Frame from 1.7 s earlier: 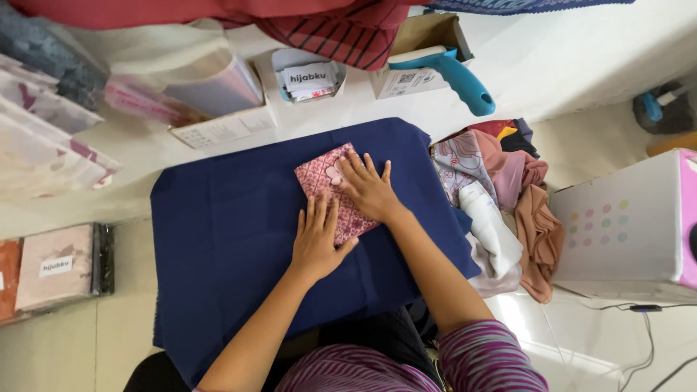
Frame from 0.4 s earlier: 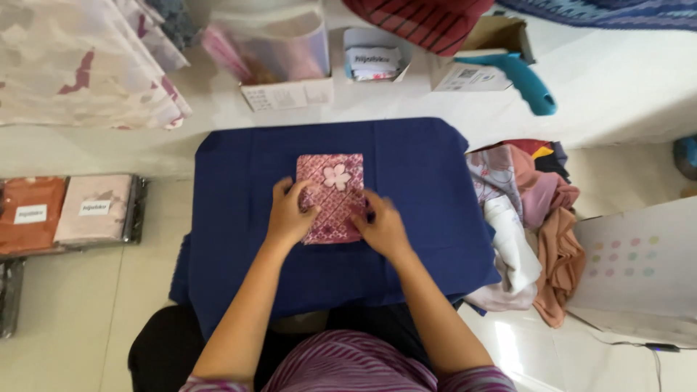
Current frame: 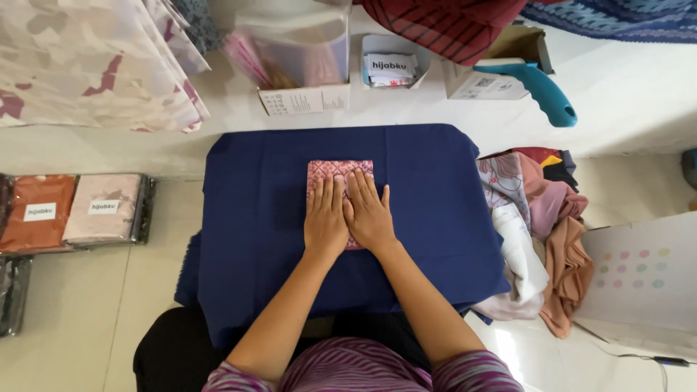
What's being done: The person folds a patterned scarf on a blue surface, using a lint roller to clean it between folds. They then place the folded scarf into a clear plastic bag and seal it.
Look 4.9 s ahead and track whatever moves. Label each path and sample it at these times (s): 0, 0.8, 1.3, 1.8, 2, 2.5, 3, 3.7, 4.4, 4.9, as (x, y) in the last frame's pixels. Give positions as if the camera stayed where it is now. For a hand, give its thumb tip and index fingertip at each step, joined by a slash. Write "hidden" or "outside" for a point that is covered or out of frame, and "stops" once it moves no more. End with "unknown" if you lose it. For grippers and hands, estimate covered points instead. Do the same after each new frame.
blue lint roller: (527, 81) (527, 81) (561, 57) (378, 218) (361, 211) (368, 216) (361, 177) (364, 172) (328, 183) (332, 193)
left hand: (342, 205)/(338, 180) (317, 256)/(304, 227) (302, 251)/(308, 237) (362, 269)/(364, 241) (364, 270)/(364, 246) (365, 267)/(367, 242) (365, 267)/(368, 241) (364, 265)/(369, 239) (358, 262)/(347, 258) (360, 261)/(342, 263)
right hand: (344, 203)/(350, 176) (512, 124)/(519, 113) (566, 112)/(584, 96) (389, 245)/(390, 222) (367, 237)/(365, 212) (372, 247)/(372, 219) (366, 202)/(366, 179) (366, 193)/(367, 172) (331, 210)/(328, 185) (333, 220)/(331, 193)

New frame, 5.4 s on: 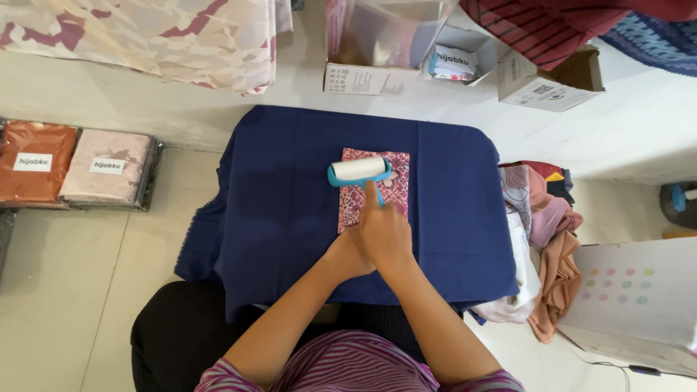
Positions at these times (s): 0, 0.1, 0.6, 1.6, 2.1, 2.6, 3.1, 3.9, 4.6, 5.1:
pink patterned scarf: (374, 193) (374, 196) (372, 190) (371, 194) (376, 191) (376, 191) (379, 193) (379, 192) (372, 192) (393, 183)
blue lint roller: (366, 180) (369, 187) (357, 200) (424, 233) (431, 232) (436, 239) (417, 172) (445, 246) (565, 72) (570, 90)
left hand: (391, 248)/(374, 250) (392, 250)/(376, 251) (357, 151)/(365, 153) (369, 178)/(377, 156) (371, 192)/(376, 168) (372, 193)/(376, 168) (371, 194)/(371, 166) (370, 193)/(370, 163) (354, 171)/(339, 171) (394, 160)/(381, 141)
right hand: (368, 209)/(370, 182) (374, 216)/(376, 188) (372, 230)/(366, 208) (446, 261)/(435, 235) (457, 248)/(442, 227) (464, 256)/(449, 235) (426, 195)/(428, 174) (471, 270)/(467, 244) (598, 83)/(588, 68) (506, 147)/(538, 110)

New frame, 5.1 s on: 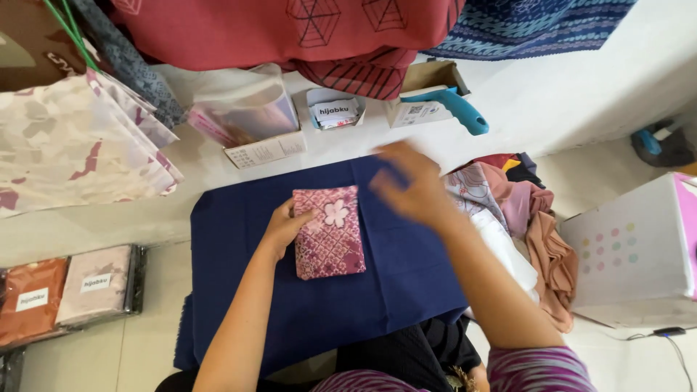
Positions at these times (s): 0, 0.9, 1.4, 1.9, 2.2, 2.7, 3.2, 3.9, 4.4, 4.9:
pink patterned scarf: (328, 232) (319, 242) (318, 244) (316, 248) (315, 247) (310, 249) (309, 248) (300, 251) (314, 249) (321, 247)
blue lint roller: (444, 100) (444, 100) (444, 100) (444, 100) (434, 105) (320, 255) (318, 243) (339, 249) (338, 214) (359, 259)
left hand: (318, 213)/(308, 200) (299, 262)/(308, 253) (321, 247)/(321, 221) (352, 252)/(343, 222) (355, 259)/(349, 229) (350, 306)/(343, 280) (339, 303)/(337, 291) (280, 262)/(284, 257) (302, 243)/(294, 218) (296, 239)/(298, 219)
right hand: (378, 178)/(383, 143) (361, 244)/(339, 234) (327, 245)/(339, 219) (444, 124)/(449, 106) (434, 121)/(440, 105) (332, 279)/(317, 255) (324, 270)/(315, 245) (342, 272)/(336, 246) (341, 240)/(341, 217) (369, 281)/(363, 259)

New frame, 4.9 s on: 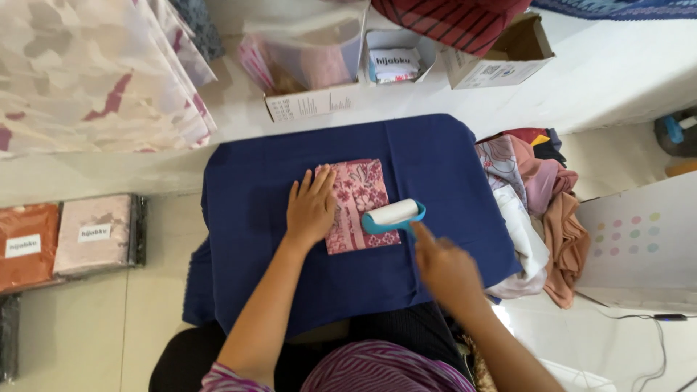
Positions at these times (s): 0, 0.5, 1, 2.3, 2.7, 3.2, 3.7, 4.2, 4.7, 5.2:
pink patterned scarf: (358, 206) (357, 204) (359, 202) (359, 206) (358, 205) (355, 207) (370, 203) (434, 198) (436, 197) (439, 194)
blue lint roller: (402, 223) (368, 216) (423, 228) (546, 83) (505, 55) (521, 64) stops
left hand: (333, 195)/(335, 174) (325, 178)/(337, 172) (345, 188)/(343, 167) (353, 209)/(350, 179) (351, 208)/(349, 179) (332, 210)/(316, 196) (356, 196)/(351, 183) (391, 188)/(380, 181) (351, 52)/outside outside
right hand: (418, 249)/(413, 225) (390, 235)/(376, 218) (447, 250)/(433, 231) (570, 123)/(571, 97) (524, 61)/(515, 48) (398, 208)/(401, 201) (384, 196)/(386, 186) (453, 193)/(461, 168) (441, 192)/(452, 171) (446, 189)/(458, 169)

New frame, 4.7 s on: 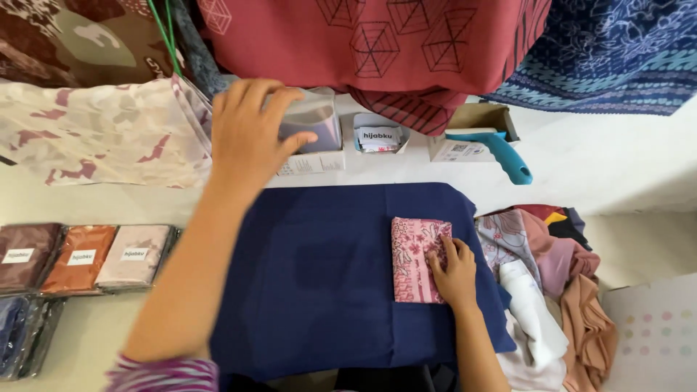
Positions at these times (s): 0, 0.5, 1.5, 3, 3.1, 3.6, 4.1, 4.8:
pink patterned scarf: (423, 260) (425, 258) (412, 265) (427, 262) (430, 259) (436, 292) (418, 298) (419, 299)
clear plastic bag: hidden (280, 128) (289, 252) (307, 242) stops
left hand: (318, 133)/(299, 100) (232, 83)/(213, 82) (290, 294)/(276, 283) (408, 252)/(393, 233) (411, 250)/(404, 239) (401, 286)/(407, 266) (391, 280)/(404, 264) (387, 274)/(413, 274)
right hand: (429, 256)/(441, 237) (432, 253)/(446, 236) (330, 293)/(339, 277) (432, 264)/(444, 258) (437, 265)/(444, 248) (443, 291)/(429, 266) (457, 303)/(445, 287) (415, 320)/(401, 296)

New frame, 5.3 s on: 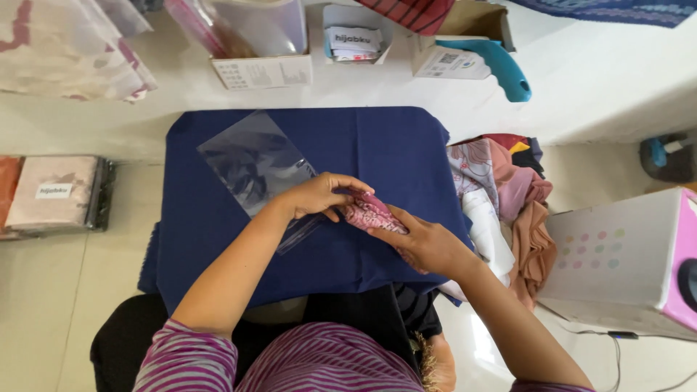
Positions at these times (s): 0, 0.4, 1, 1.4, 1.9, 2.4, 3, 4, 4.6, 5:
pink patterned scarf: (386, 229) (390, 235) (343, 236) (325, 245) (324, 242) (296, 230) (300, 229) (305, 227) stops
clear plastic bag: (264, 177) (267, 182) (259, 187) (256, 186) (251, 189) (260, 202) (271, 202) (275, 203) (276, 199) (272, 203)
left hand: (348, 200)/(367, 189) (286, 225)/(279, 225) (282, 225)/(278, 224) (277, 217)/(274, 217) (278, 219)/(275, 221) (260, 209)/(258, 202) (290, 230)/(288, 201) (270, 260)/(254, 240) (277, 212)/(268, 207) (275, 211)/(270, 207)
right hand: (399, 240)/(372, 229) (401, 241)/(374, 221) (356, 239)/(325, 224) (344, 246)/(304, 238) (333, 240)/(299, 230) (296, 242)/(289, 218) (299, 246)/(287, 227) (346, 233)/(352, 209) (331, 228)/(339, 220) (337, 230)/(339, 218)

